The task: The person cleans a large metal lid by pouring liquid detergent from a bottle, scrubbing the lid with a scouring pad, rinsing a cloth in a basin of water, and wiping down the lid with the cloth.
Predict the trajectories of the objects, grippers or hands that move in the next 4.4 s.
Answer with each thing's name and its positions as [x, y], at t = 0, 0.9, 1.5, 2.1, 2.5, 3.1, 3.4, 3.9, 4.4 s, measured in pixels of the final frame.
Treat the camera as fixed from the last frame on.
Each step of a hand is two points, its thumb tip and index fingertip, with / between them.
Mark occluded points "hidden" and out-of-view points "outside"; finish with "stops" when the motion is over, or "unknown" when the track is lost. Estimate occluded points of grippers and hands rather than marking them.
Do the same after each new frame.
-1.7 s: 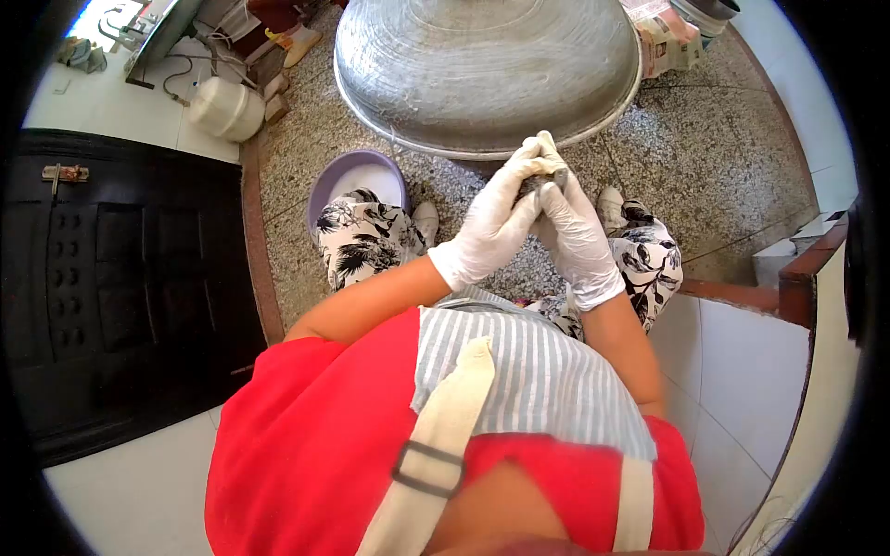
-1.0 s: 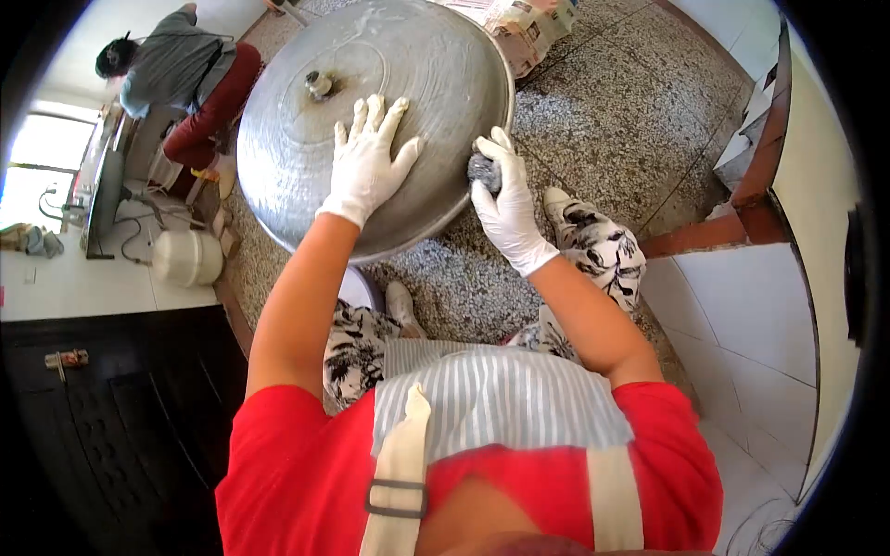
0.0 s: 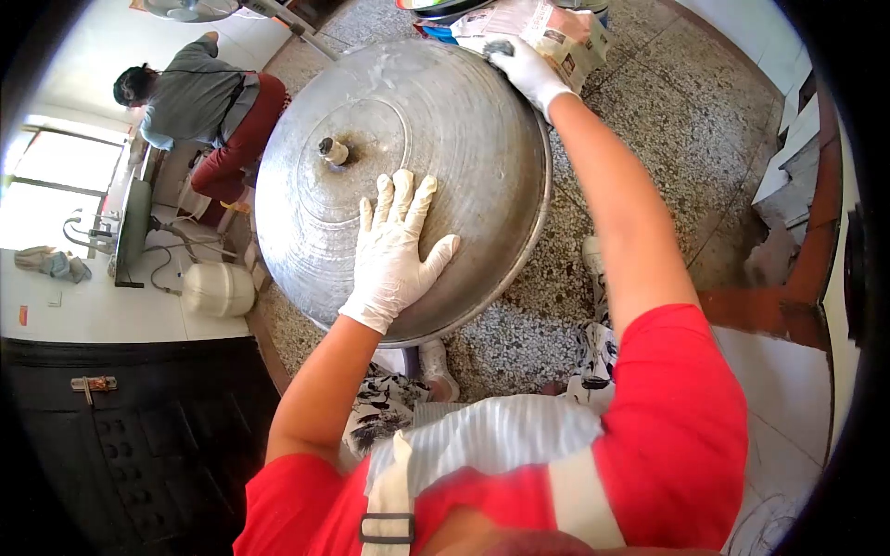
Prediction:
large round metal lid: [400, 183] [401, 195] [375, 201] [362, 200] stops
steel wool scouring pad: [498, 50] [547, 180] [450, 142] [462, 79] [441, 79] [446, 115] [420, 75] [437, 40] [465, 120]
right hand: [488, 52]/[488, 45] [545, 187]/[541, 159] [447, 148]/[430, 127] [463, 88]/[443, 76] [447, 81]/[426, 76] [455, 120]/[428, 116] [423, 79]/[407, 80] [436, 53]/[423, 48] [466, 124]/[445, 110]

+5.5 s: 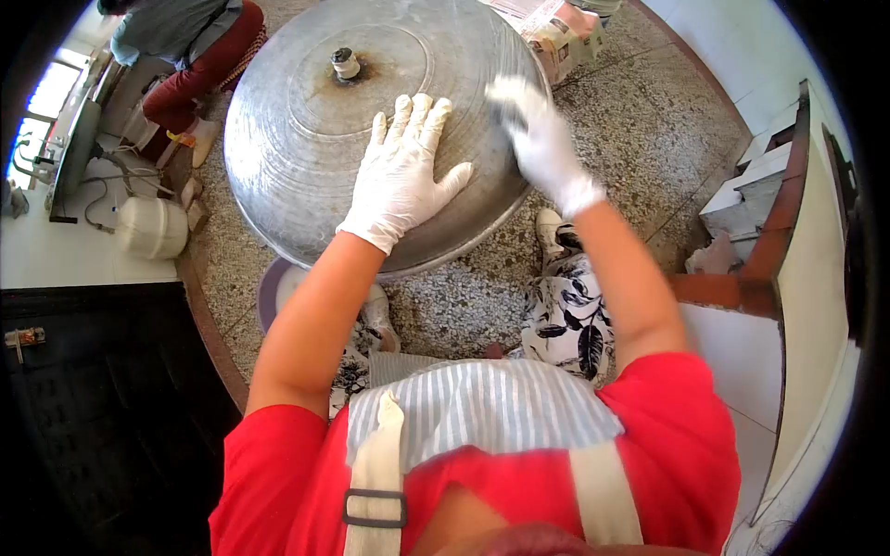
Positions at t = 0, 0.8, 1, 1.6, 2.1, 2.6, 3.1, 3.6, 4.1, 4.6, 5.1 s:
large round metal lid: [384, 125] [379, 127] [381, 128] hidden hidden [385, 142] [387, 138] [387, 138] [387, 138] [389, 142] [399, 123]
steel wool scouring pad: [509, 108] [476, 91] [344, 254] [345, 249] [452, 97] [483, 71] [357, 236] [319, 325] [347, 268] [391, 228] [260, 272]
left hand: [463, 163]/[441, 102] [372, 242]/[341, 156] [371, 240]/[343, 153] unknown
right hand: [506, 117]/[490, 93] [488, 91]/[468, 82] [409, 201]/[392, 191] [419, 196]/[396, 187] [472, 91]/[453, 77] [499, 68]/[478, 53] [425, 192]/[394, 181] [404, 252]/[366, 236] [415, 213]/[380, 200] [445, 188]/[415, 174] [332, 230]/[299, 232]

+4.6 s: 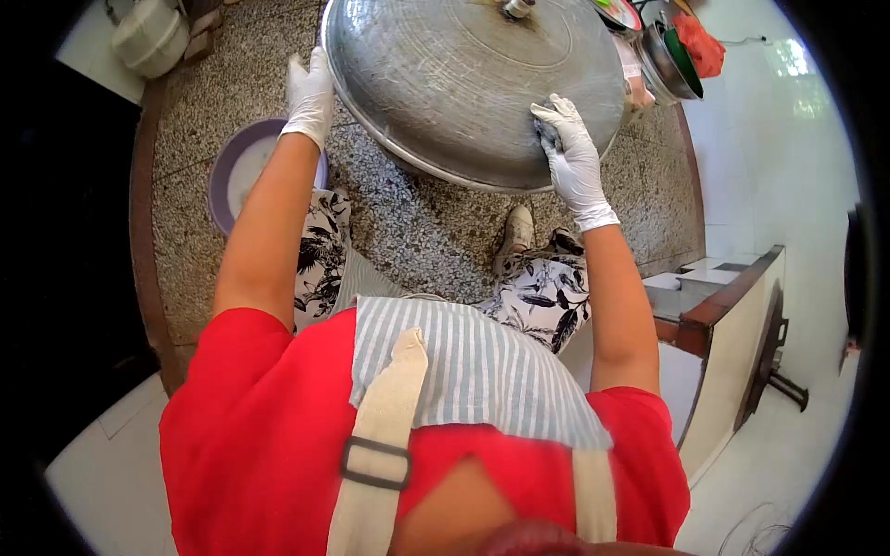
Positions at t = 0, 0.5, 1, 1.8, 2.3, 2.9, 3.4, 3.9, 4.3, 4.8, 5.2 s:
large round metal lid: [473, 76] [482, 67] [485, 60] [483, 62] [489, 60] [475, 68] [464, 51] stops
steel wool scouring pad: [548, 131] [403, 82] [412, 117] [329, 8] [309, 49] [364, 24] [217, 156] [225, 220] [230, 181] stops
left hand: [314, 47]/[312, 53] [328, 52]/[354, 49] [339, 54]/[364, 52] [330, 52]/[361, 53] [321, 61]/[359, 53] [305, 58]/[333, 47] [252, 141]/[239, 117] [264, 214]/[258, 200] [289, 199]/[263, 188] [287, 181]/[282, 185] [240, 189]/[248, 190]
right hand: [542, 135]/[535, 111] [443, 102]/[413, 82] [469, 148]/[422, 137] [352, 7]/[328, 5] [340, 44]/[328, 43] outside/[353, 3] [240, 117]/[251, 101] [250, 184]/[262, 170] [246, 179]/[257, 180] [252, 181]/[251, 189] [245, 180]/[242, 191]

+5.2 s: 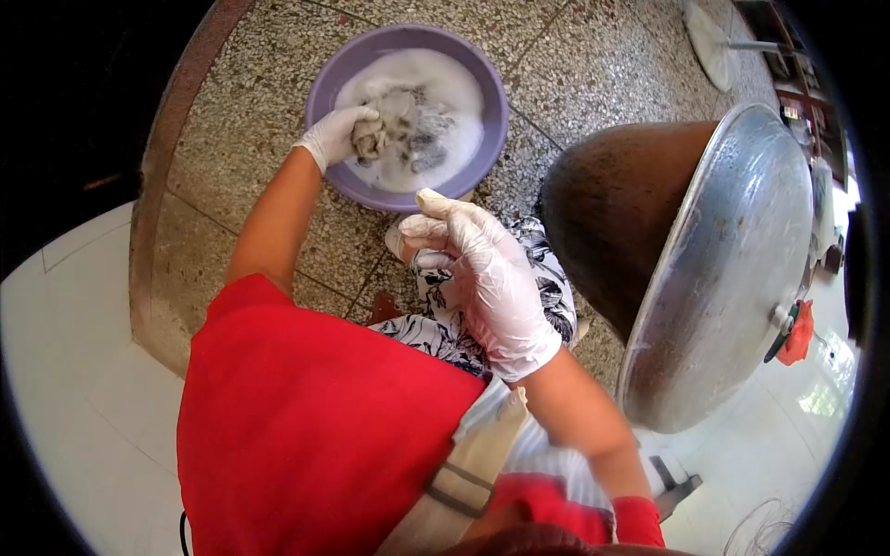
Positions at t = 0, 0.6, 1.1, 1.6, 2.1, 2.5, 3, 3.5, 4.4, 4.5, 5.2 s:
beige cloth: [370, 138] [384, 133] [367, 100] [368, 74] [383, 93] [382, 89] [390, 91] [367, 101] [390, 133] [380, 124] [377, 101]
left hand: [374, 105]/[383, 113] [391, 142]/[386, 131] [357, 120]/[379, 72] [316, 20]/[380, 15] [395, 21]/[389, 18] outside [445, 56]/[443, 52] [401, 46]/[396, 27] [383, 108]/[434, 101] [376, 103]/[413, 92] [333, 142]/[396, 105]
right hand: [456, 213]/[424, 199] [440, 207]/[410, 197] [432, 132]/[403, 146] [462, 50]/[380, 50] [384, 49]/[360, 59] [383, 50]/[357, 58] [330, 96]/[339, 77] [371, 134]/[404, 85] [334, 182]/[339, 176] [331, 141]/[332, 138] [346, 141]/[366, 118]

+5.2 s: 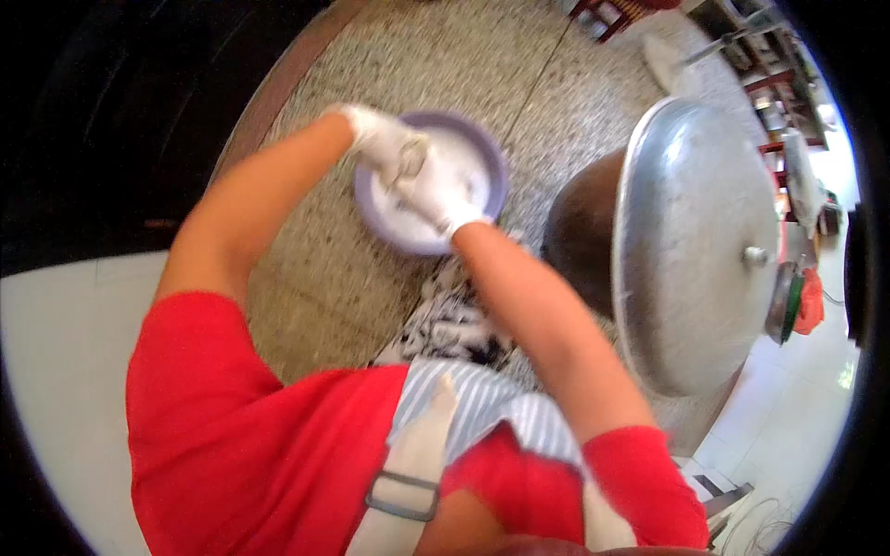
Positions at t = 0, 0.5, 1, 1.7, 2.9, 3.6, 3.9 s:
beige cloth: [410, 158] [420, 144] [441, 152] hidden [718, 354] [729, 390] [744, 396]
left hand: [385, 183]/[421, 163] [417, 121]/[462, 93] [451, 123]/[466, 129] [432, 121]/[427, 119] [730, 353]/[755, 295] [777, 361]/[768, 355] [767, 329]/[754, 325]
right hand: [392, 184]/[403, 171] [405, 155]/[390, 156] [393, 166]/[403, 145] [401, 161]/[408, 145] [745, 362]/[727, 354] [736, 407]/[739, 390] [765, 434]/[770, 421]

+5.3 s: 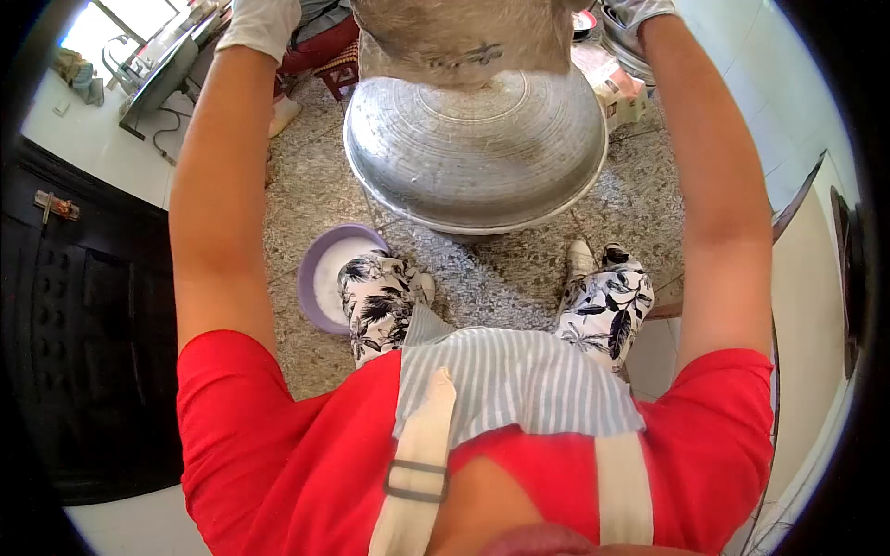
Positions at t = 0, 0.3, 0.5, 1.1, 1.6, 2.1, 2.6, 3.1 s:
beige cloth: [463, 39] [458, 108] [480, 165] [454, 54] [483, 148] [483, 142] [433, 140] [431, 132]
left hand: outside [347, 67]/[373, 61] [387, 150]/[400, 145] [310, 90]/[320, 71] [386, 119]/[384, 106] [447, 198]/[445, 158] [396, 179]/[396, 164] [455, 161]/[451, 120]
right hand: outside [567, 143]/[560, 117] [585, 182]/[571, 174] [633, 64]/[604, 33] [571, 115]/[573, 115] [564, 153]/[569, 161] [455, 82]/[464, 74] [464, 82]/[458, 68]

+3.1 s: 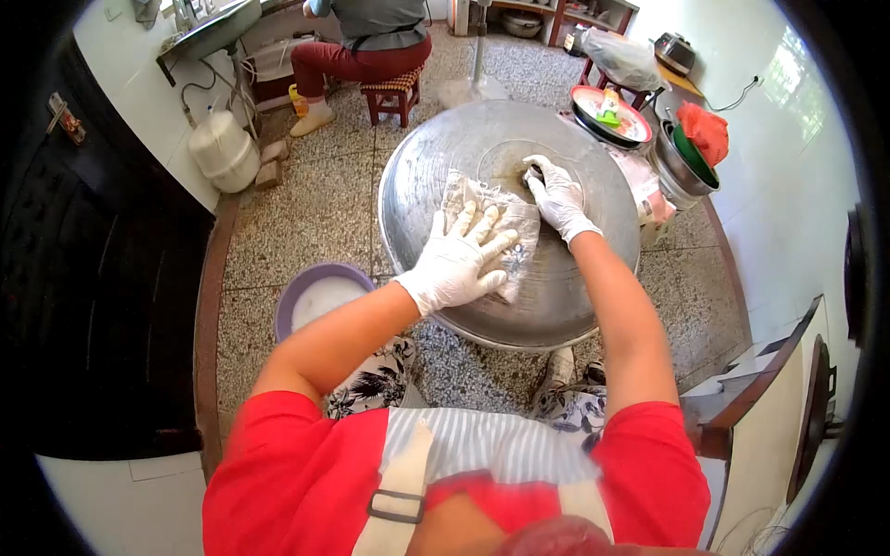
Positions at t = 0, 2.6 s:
large round metal lid: [509, 220] [481, 218]
beige cloth: [487, 234] [398, 168]
left hand: [501, 273]/[510, 227] [396, 185]/[398, 167]

